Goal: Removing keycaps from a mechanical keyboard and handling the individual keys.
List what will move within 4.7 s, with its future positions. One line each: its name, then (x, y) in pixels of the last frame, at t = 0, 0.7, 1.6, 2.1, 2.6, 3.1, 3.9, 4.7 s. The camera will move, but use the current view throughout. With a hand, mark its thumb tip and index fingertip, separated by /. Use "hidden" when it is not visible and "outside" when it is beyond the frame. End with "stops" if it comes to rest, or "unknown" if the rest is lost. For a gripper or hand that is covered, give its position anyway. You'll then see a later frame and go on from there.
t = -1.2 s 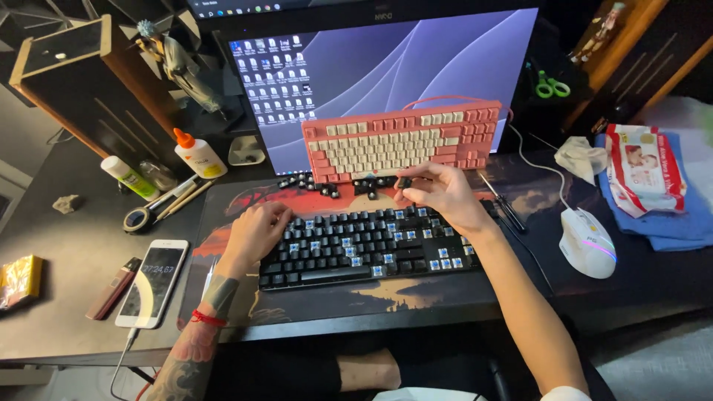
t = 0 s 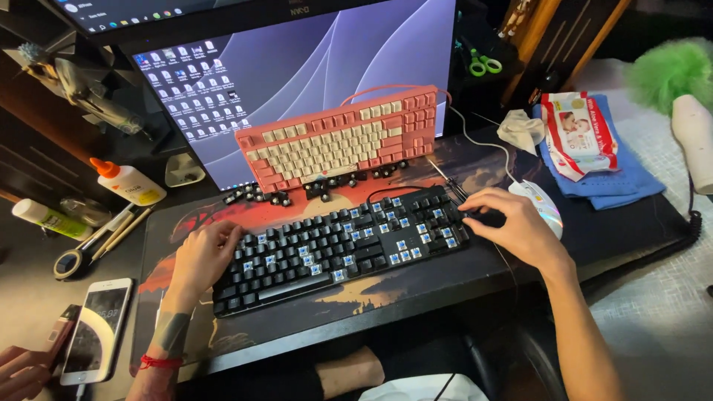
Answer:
black keycap: (461, 216) (449, 232) (442, 232) stops
black keycap: hidden hidden hidden hidden (319, 193) (293, 200) (265, 222) hidden
left hand: (242, 231)/(241, 234) (241, 229)/(240, 233) (238, 227)/(240, 231) (242, 228)/(241, 230) (241, 229)/(241, 229) (258, 224)/(258, 205) (268, 231)/(255, 221) (277, 241)/(273, 243)
right hand: (465, 224)/(460, 212) (453, 232)/(450, 229) (444, 235)/(450, 242) (333, 205)/(327, 199) (318, 207)/(320, 195) (288, 197)/(283, 190) (280, 231)/(266, 211) (330, 220)/(320, 207)

